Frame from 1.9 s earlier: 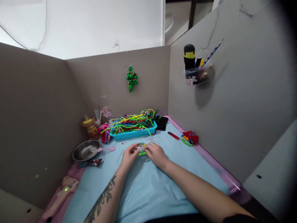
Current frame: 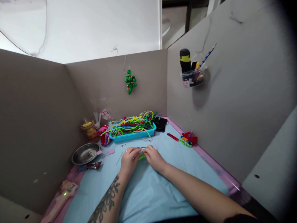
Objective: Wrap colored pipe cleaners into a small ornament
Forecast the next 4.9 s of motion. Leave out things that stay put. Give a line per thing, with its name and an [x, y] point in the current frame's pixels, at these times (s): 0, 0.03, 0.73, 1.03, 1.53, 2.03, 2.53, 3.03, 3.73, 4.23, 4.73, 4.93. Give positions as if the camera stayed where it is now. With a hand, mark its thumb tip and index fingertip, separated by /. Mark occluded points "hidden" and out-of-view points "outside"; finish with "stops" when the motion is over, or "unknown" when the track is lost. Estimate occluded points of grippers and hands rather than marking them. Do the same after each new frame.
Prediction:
multicolored pipe cleaner ornament with green frame: [142, 155] [142, 155] [140, 154] [141, 154] [140, 154] [136, 153] [143, 149] [141, 146] [145, 146] [146, 153] [145, 153] [140, 151]
left hand: [140, 154]/[142, 150] [140, 154]/[142, 151] [135, 148]/[133, 148] [139, 149]/[134, 144] [142, 152]/[136, 145] [138, 151]/[132, 145] [139, 155]/[137, 146] [142, 150]/[142, 150] [144, 155]/[144, 153] [141, 155]/[142, 153] [136, 149]/[135, 150] [133, 149]/[133, 150]
right hand: [145, 153]/[143, 155] [145, 153]/[143, 155] [145, 155]/[140, 149] [145, 154]/[139, 147] [144, 155]/[138, 149] [144, 154]/[142, 154] [146, 151]/[147, 154] [147, 150]/[148, 153] [152, 143]/[152, 144] [151, 145]/[153, 147] [149, 146]/[150, 147] [159, 137]/[160, 140]

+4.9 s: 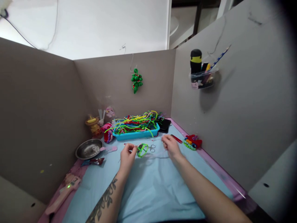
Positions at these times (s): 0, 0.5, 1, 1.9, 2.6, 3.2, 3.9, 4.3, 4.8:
multicolored pipe cleaner ornament with green frame: [142, 150] [131, 141] [147, 158] [146, 158] [147, 160] [147, 164] stops
left hand: [136, 147]/[136, 149] [124, 142]/[123, 144] [142, 151]/[144, 151] [145, 154]/[146, 151] [146, 156]/[147, 155] [144, 153]/[145, 155] [146, 154]/[146, 156] [147, 157]/[145, 159] [145, 156]/[147, 157]
right hand: [162, 138]/[163, 141] [167, 136]/[166, 137] [151, 148]/[149, 149] [148, 153]/[146, 154] [147, 152]/[148, 156] [148, 154]/[145, 154] stops

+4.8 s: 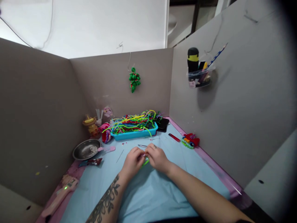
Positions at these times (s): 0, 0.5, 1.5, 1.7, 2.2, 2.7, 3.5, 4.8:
multicolored pipe cleaner ornament with green frame: [145, 162] [145, 159] [143, 160] [145, 158] [145, 157] [145, 161] [144, 164] [139, 145]
left hand: [144, 156]/[145, 157] [144, 154]/[144, 156] [142, 153]/[143, 154] [143, 154]/[144, 154] [143, 152]/[145, 154] [145, 154]/[146, 157] [144, 156]/[144, 158] [143, 151]/[142, 143]

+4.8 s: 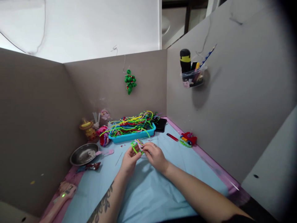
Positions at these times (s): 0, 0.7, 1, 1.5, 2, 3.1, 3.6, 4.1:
multicolored pipe cleaner ornament with green frame: [137, 147] [138, 147] [138, 147] [137, 147] [118, 143] [139, 148] [133, 149] [138, 149]
pale pink pipe cleaner: [142, 151] [142, 149] [143, 149] [145, 148] [137, 142] [146, 152] [142, 149] [144, 156]
left hand: [141, 153]/[140, 144] [141, 150]/[139, 143] [138, 148]/[135, 143] [135, 147]/[132, 143] [117, 144]/[114, 143] [136, 149]/[133, 145] [133, 148]/[128, 145] [140, 151]/[134, 146]
right hand: [145, 151]/[143, 151] [146, 150]/[143, 151] [145, 150]/[142, 149] [146, 148]/[144, 150] [155, 141]/[153, 142] [142, 153]/[141, 153] [145, 156]/[147, 147] [141, 159]/[137, 158]

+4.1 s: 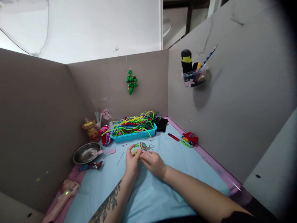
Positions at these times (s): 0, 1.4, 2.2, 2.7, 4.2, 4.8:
pale pink pipe cleaner: [145, 155] [152, 165] [148, 147] [148, 149] [155, 151] [160, 145]
right hand: [143, 158]/[138, 158] [142, 163]/[137, 163] [144, 150]/[142, 151] [146, 146]/[146, 140] [141, 155]/[139, 156] [148, 145]/[149, 145]

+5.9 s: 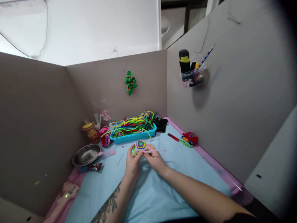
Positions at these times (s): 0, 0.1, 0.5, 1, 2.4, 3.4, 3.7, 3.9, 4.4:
multicolored pipe cleaner ornament with green frame: [140, 147] [141, 146] [142, 151] [142, 154] stops
pale pink pipe cleaner: [154, 151] [154, 150] [156, 166] [151, 161] [148, 160] [138, 171] [143, 171] [140, 171] [157, 170]
left hand: [142, 151]/[136, 145] [141, 151]/[136, 144] [143, 156]/[140, 145] [144, 161]/[145, 149] [145, 160]/[144, 152] [143, 160]/[142, 151] stops
right hand: [143, 151]/[143, 153] [145, 150]/[145, 152] [148, 155]/[145, 157] [146, 158]/[144, 158] [147, 157]/[146, 158] [147, 159]/[146, 159] [146, 160]/[145, 154] stops

